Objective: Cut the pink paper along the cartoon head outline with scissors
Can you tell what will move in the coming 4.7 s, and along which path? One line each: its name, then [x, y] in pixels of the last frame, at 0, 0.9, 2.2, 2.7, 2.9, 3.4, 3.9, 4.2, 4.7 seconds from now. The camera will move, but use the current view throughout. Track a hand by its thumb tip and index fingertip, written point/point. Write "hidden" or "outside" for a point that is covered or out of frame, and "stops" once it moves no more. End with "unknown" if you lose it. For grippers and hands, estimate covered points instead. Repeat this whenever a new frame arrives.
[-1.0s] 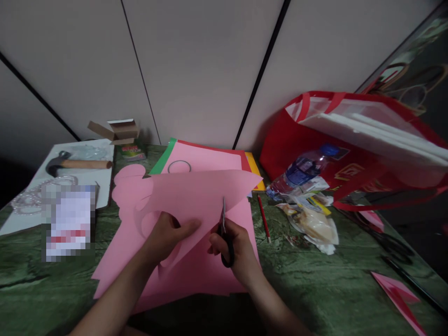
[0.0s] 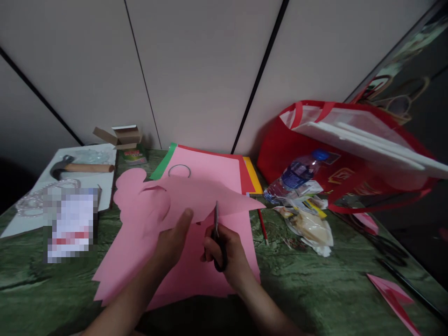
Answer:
right hand: [202, 238]/[207, 243] [204, 236]/[211, 236] stops

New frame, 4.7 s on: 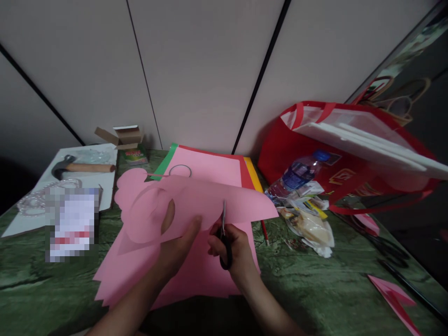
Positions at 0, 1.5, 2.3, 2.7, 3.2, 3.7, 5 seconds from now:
left hand: [194, 214]/[174, 195] [199, 215]/[196, 238] [203, 222]/[206, 229] [203, 223]/[204, 224] [203, 223]/[204, 219] [203, 222]/[200, 224] [202, 223]/[195, 239]
right hand: [205, 237]/[211, 235] [204, 238]/[209, 240] [203, 243]/[214, 240] [203, 242]/[217, 240] [203, 242]/[218, 241] [203, 240]/[215, 240] [202, 242]/[212, 240]

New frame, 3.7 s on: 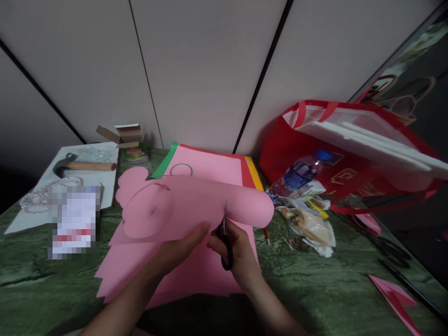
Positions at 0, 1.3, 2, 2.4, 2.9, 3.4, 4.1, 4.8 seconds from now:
black-handled scissors: [225, 235] [223, 235] [223, 235] [223, 234] [223, 235] [222, 235] [216, 239] [219, 239]
left hand: [204, 221]/[201, 223] [203, 222]/[196, 237] [200, 222]/[190, 234] [199, 221]/[191, 234] [197, 219]/[189, 233] [196, 218]/[188, 233] [200, 213]/[199, 212] [205, 220]/[201, 212]
right hand: [204, 238]/[216, 238] [203, 240]/[213, 238] [203, 239]/[213, 240] [203, 239]/[213, 242] [203, 239]/[213, 242] [206, 237]/[213, 243] [198, 241]/[206, 246] [200, 246]/[211, 241]

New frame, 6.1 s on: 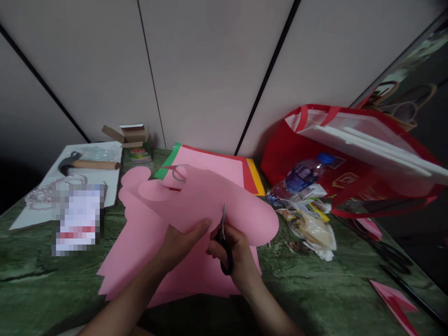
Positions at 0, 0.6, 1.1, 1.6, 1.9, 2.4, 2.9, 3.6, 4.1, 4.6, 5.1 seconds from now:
pink paper sheet with cutouts: [207, 199] [209, 198] [211, 198] [213, 197] [213, 195] [214, 197] [215, 198] stops
left hand: [205, 219]/[207, 217] [205, 218]/[206, 218] [204, 216]/[203, 211] [202, 214]/[202, 212] [206, 216]/[204, 219] [211, 223]/[210, 218] [211, 223]/[210, 222] [213, 224]/[211, 235] [211, 224]/[209, 233] [211, 221]/[209, 229] [211, 221]/[210, 230]

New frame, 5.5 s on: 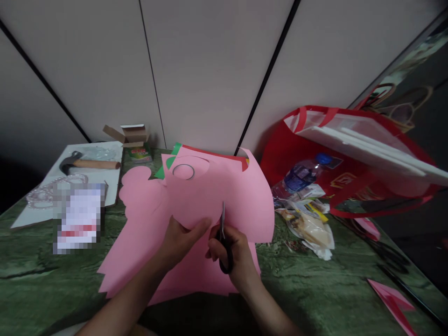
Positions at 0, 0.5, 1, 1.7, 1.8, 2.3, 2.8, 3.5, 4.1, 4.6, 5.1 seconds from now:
left hand: [209, 219]/[210, 225] [207, 216]/[206, 219] [209, 218]/[205, 213] [209, 220]/[208, 215] [209, 219]/[210, 218] [209, 218]/[210, 220] [206, 218]/[208, 222] [206, 215]/[203, 221] [210, 221]/[207, 213] [212, 224]/[208, 214] [211, 225]/[210, 219]
right hand: [204, 239]/[212, 244] [205, 238]/[212, 244] [202, 241]/[210, 241] [202, 242]/[211, 241] [202, 243]/[210, 242] [202, 241]/[211, 242] [202, 242]/[212, 245] [198, 243]/[207, 249] [199, 251]/[212, 243] [202, 249]/[213, 244] [202, 248]/[213, 248]

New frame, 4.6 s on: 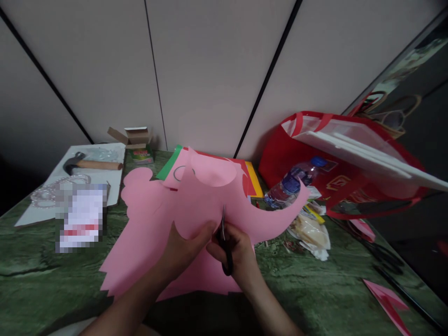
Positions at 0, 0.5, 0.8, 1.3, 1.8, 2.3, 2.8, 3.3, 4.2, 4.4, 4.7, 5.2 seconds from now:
left hand: [213, 222]/[209, 213] [212, 223]/[211, 218] [210, 222]/[211, 221] [208, 221]/[211, 225] [207, 219]/[207, 226] [208, 221]/[207, 233] [210, 222]/[195, 209] [209, 221]/[197, 209] [209, 220]/[203, 210] [208, 218]/[200, 207] [207, 218]/[200, 205] [205, 217]/[201, 209]
right hand: [203, 246]/[214, 242] [203, 245]/[214, 246] [203, 245]/[214, 245] [203, 244]/[213, 246] [204, 243]/[218, 251] [200, 254]/[209, 252] [200, 255]/[211, 241] [200, 250]/[212, 239] [202, 242]/[213, 242] [202, 243]/[213, 242] [201, 243]/[213, 243] [202, 243]/[214, 245]

